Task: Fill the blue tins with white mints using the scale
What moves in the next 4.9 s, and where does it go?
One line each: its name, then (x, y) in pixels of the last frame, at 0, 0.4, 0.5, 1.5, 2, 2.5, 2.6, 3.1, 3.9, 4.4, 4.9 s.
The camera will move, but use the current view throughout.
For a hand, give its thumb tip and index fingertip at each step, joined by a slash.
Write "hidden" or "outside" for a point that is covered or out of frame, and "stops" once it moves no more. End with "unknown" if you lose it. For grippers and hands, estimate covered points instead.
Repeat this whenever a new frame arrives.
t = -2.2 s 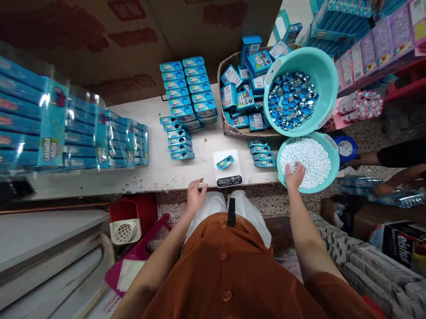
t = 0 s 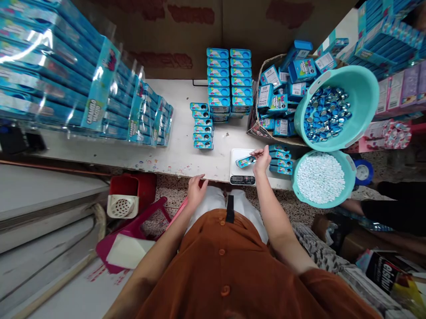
left hand: (207, 181)/(205, 176) (209, 179)/(208, 175) (210, 179)/(209, 175) (241, 174)/(240, 167) (253, 165)/(250, 163) (258, 162)/(256, 158) (259, 163)/(256, 160) (254, 162)/(251, 157) (237, 174)/(234, 170) (233, 172)/(231, 169) (236, 171)/(235, 168)
right hand: (268, 145)/(257, 153) (271, 146)/(261, 151) (274, 148)/(263, 152) (305, 175)/(308, 173) (305, 178)/(304, 177) (316, 179)/(312, 178) (317, 179)/(313, 178) (315, 181)/(312, 182) (255, 160)/(252, 159) stops

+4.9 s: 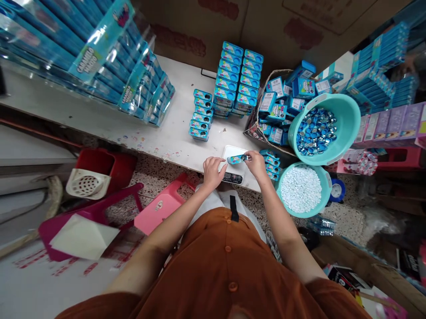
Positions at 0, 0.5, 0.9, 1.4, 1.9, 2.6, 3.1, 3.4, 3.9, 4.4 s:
blue mint tin: (237, 159) (238, 159) (238, 159) (237, 159) (279, 174) (267, 170) (237, 159) stops
left hand: (226, 165)/(226, 162) (226, 164)/(225, 161) (225, 159)/(223, 156) (240, 166)/(238, 153) (279, 180)/(289, 171) (270, 179)/(268, 169) (238, 164)/(235, 156) (229, 172)/(226, 156) (218, 187)/(211, 176) (243, 172)/(240, 158)
right hand: (248, 161)/(243, 155) (253, 160)/(251, 155) (277, 178)/(276, 174) (285, 188)/(283, 185) (290, 196)/(287, 192) (292, 207)/(289, 203) (292, 199)/(289, 195) (290, 196)/(288, 193) stops

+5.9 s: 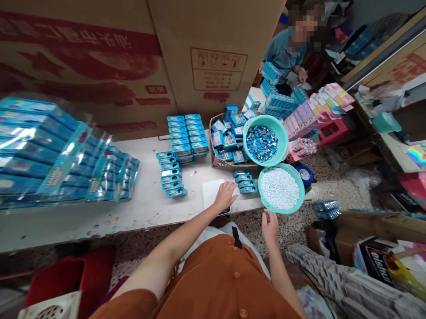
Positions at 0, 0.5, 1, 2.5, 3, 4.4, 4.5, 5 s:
blue mint tin: (248, 190) (251, 192) (239, 198) (217, 192) stops
left hand: (237, 195)/(237, 186) (248, 195)/(249, 193) (235, 205)/(238, 194) (207, 225)/(201, 215) (209, 227)/(202, 218) (197, 220)/(196, 214) (198, 218)/(197, 212) (187, 220)/(187, 214)
right hand: (265, 214)/(264, 210) (278, 208)/(277, 205) (277, 202)/(275, 200) (273, 196)/(275, 192) (269, 191)/(270, 192) (233, 174)/(229, 179) (233, 174)/(229, 179) (234, 174)/(225, 181)

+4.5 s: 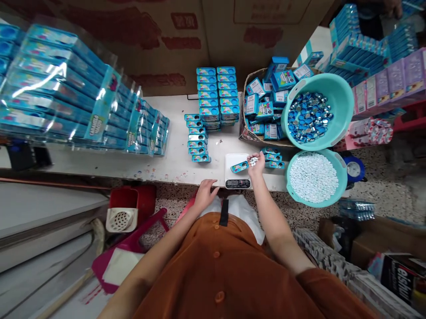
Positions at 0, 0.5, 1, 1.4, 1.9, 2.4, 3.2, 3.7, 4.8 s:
left hand: (218, 188)/(218, 182) (208, 187)/(208, 181) (206, 187)/(207, 182) (212, 188)/(212, 183) (227, 189)/(226, 185) (232, 188)/(231, 185) (230, 188)/(229, 184) (228, 186)/(227, 183) (217, 186)/(217, 183)
right hand: (261, 151)/(256, 156) (263, 152)/(251, 158) (263, 155)/(253, 159) (306, 176)/(301, 175) (297, 178)/(300, 177) (300, 179)/(299, 178) (305, 179)/(305, 178) (257, 165)/(256, 163) (244, 163)/(242, 160)

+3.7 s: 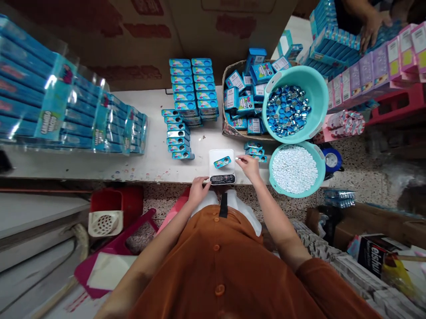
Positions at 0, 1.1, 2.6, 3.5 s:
blue mint tin: (222, 162) (220, 162) (204, 170) (173, 157)
left hand: (209, 182)/(209, 179) (199, 183)/(199, 180) (202, 173)/(204, 166) (157, 190)/(154, 183)
right hand: (237, 160)/(236, 158) (224, 159)/(223, 156) (274, 176)/(277, 171) (225, 182)/(232, 174)

